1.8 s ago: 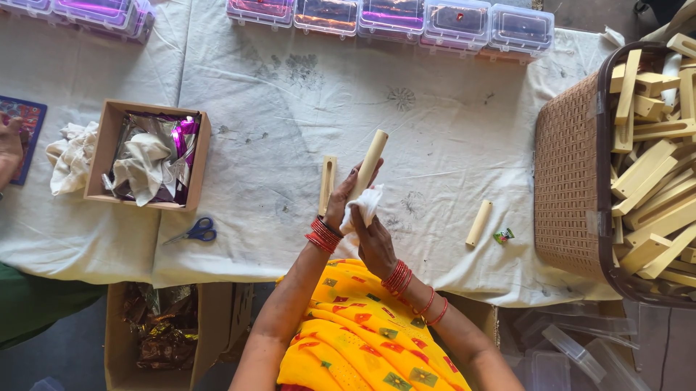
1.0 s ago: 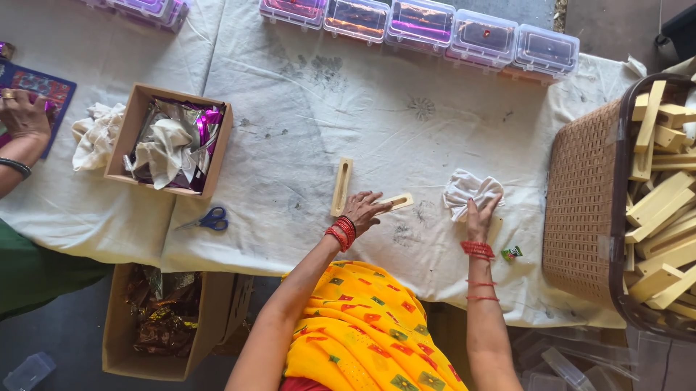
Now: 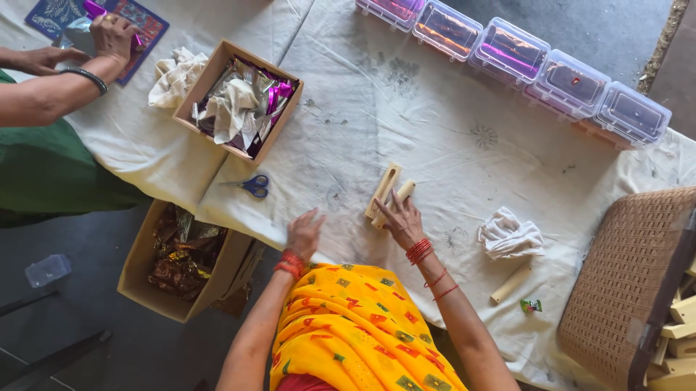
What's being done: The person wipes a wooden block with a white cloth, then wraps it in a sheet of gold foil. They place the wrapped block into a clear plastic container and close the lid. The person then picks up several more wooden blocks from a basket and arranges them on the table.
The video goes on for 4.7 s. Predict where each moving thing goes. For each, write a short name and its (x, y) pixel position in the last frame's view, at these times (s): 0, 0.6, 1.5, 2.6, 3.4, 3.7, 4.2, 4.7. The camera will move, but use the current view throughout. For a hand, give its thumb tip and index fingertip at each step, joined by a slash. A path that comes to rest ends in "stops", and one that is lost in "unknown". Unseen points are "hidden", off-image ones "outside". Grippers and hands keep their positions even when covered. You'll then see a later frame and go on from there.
rounded wooden block: (395, 203) (401, 191) (400, 186) (441, 228) (490, 227) stops
slotted wooden block: (383, 191) (383, 191) (383, 191) (470, 226) (478, 225) stops
gold foil sheet: hidden hidden hidden (390, 216) (424, 216) (419, 222) (409, 238) (395, 242)
left hand: (314, 229)/(319, 215) (161, 147)/(153, 136) (128, 18)/(126, 21) (394, 247)/(400, 243) (387, 221)/(412, 217) (393, 229)/(406, 221) (403, 206)/(401, 204) (413, 200)/(406, 181)
right hand: (386, 226)/(377, 195) (403, 235)/(390, 206) (396, 237)/(393, 208) (437, 233)/(446, 209) (451, 221)/(441, 218) (445, 219)/(443, 216) (410, 257)/(452, 236) (434, 229)/(429, 229)

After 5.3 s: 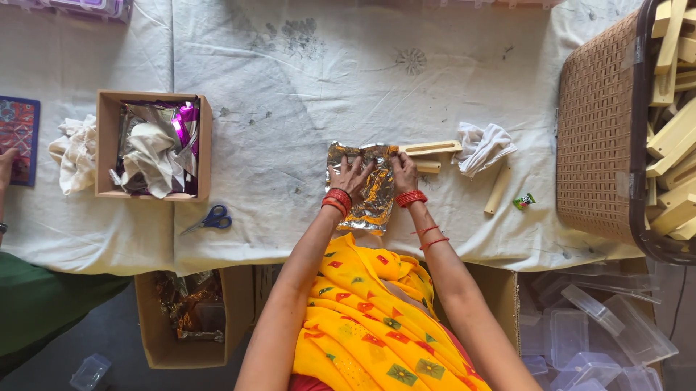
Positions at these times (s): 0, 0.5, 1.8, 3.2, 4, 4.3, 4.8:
rounded wooden block: (420, 166) (458, 145) (451, 135) stops
slotted wooden block: (430, 148) (471, 144) (470, 137) stops
white cloth: (484, 148) (502, 161) (500, 154) stops
gold foil sheet: (362, 188) (363, 189) (372, 180) (376, 181) (371, 179) (372, 177) (368, 170)
left hand: (365, 201)/(375, 161) (357, 202)/(377, 164) (345, 142)/(343, 137) (367, 155)/(385, 140) (373, 141)/(382, 137) (381, 138)/(377, 135) (365, 138)/(381, 133)
right hand: (393, 156)/(388, 155) (423, 149)/(430, 128) (377, 157)/(392, 134) (386, 224)/(398, 194) (349, 244)/(335, 228) (339, 210)/(335, 185) (465, 156)/(460, 125)

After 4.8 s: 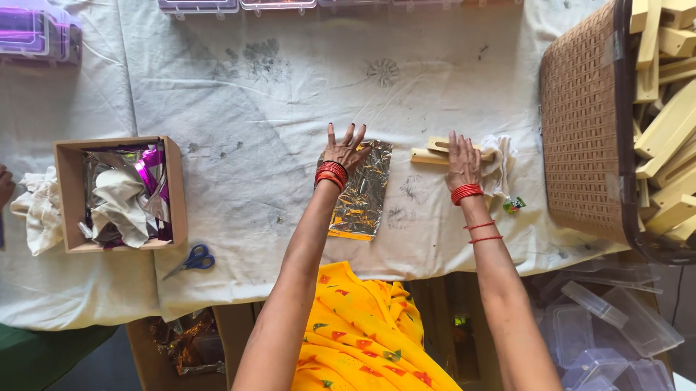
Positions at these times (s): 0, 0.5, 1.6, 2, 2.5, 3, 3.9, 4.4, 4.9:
rounded wooden block: (437, 159) (437, 159) (437, 159) (437, 159) (437, 159) (437, 159) (446, 168) (358, 158) (359, 158)
slotted wooden block: (459, 149) (376, 162) (363, 152) (360, 151) (361, 149) (364, 157) stops
gold foil sheet: (360, 190) (360, 190) (375, 185) (374, 183) (372, 180) (364, 192) stops
left hand: (354, 154)/(370, 146) (359, 150)/(370, 142) (337, 155)/(340, 137) (332, 154)/(339, 136) (373, 211)/(379, 189) (349, 222)/(368, 210) (348, 227)/(368, 210) (348, 231)/(368, 208) (357, 222)/(366, 203)
right hand: (459, 164)/(451, 133) (384, 167)/(380, 148) (371, 161)/(362, 142) (377, 151)/(364, 138) (378, 152)/(362, 137) (376, 167)/(371, 147) (456, 175)/(457, 160) (382, 158)/(374, 144) (380, 160)/(373, 143)

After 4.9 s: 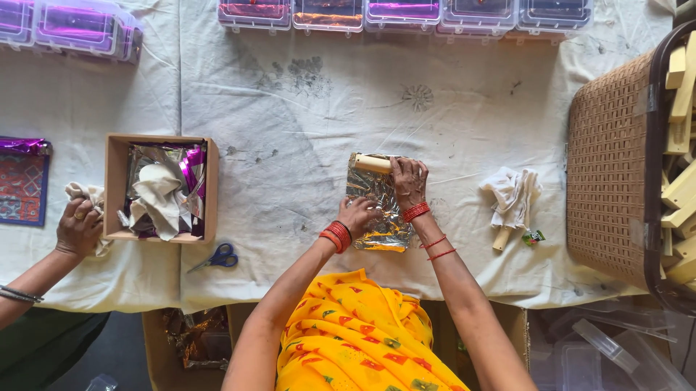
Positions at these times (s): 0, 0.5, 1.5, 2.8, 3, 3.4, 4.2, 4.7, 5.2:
left hand: (367, 230)/(379, 212) (354, 166)/(364, 154) (357, 168)/(364, 156) (359, 164)/(360, 155) (358, 161)/(360, 162) (365, 184)/(363, 167) (365, 175)/(366, 165) stops
right hand: (397, 171)/(393, 155) (408, 180)/(404, 158) (418, 179)/(412, 158) (400, 164)/(396, 151) (399, 163)/(397, 161) (391, 184)/(394, 167) (393, 178)/(389, 162) (394, 179)/(390, 158) (396, 176)/(388, 164)

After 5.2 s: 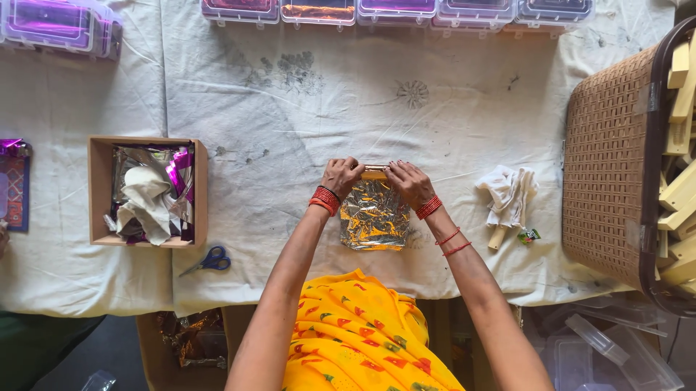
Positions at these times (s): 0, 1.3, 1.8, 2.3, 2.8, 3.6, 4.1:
left hand: (360, 174)/(361, 168) (368, 175)/(369, 163) (368, 177)/(369, 166) (368, 171)/(371, 166) (364, 176)/(365, 168) (361, 182)/(365, 170) (364, 193)/(367, 170)

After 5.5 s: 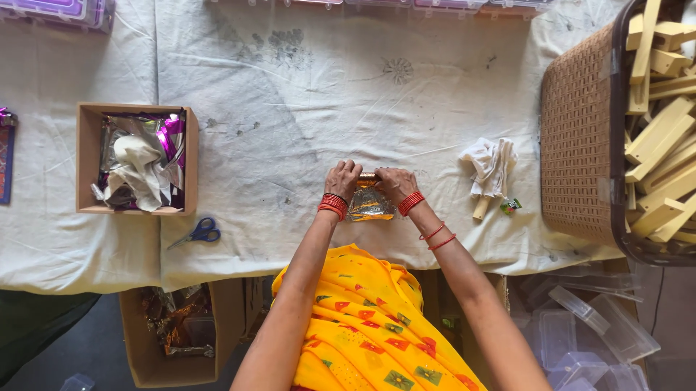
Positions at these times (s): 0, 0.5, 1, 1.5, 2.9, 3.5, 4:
gold foil sheet: (369, 197) (365, 199) (372, 205) (368, 208) (369, 212) (372, 213) (373, 217)
left hand: (353, 176)/(357, 172) (357, 186)/(356, 176) (354, 192)/(358, 186) (358, 199)/(359, 190) (357, 218)/(360, 203) (355, 215)/(359, 207) (352, 221)/(356, 210)
right hand: (377, 185)/(379, 176) (382, 185)/(382, 182) (386, 192)/(379, 179) (383, 203)/(378, 193) (382, 215)/(379, 207) (389, 219)/(392, 209) (518, 289)/(529, 291)

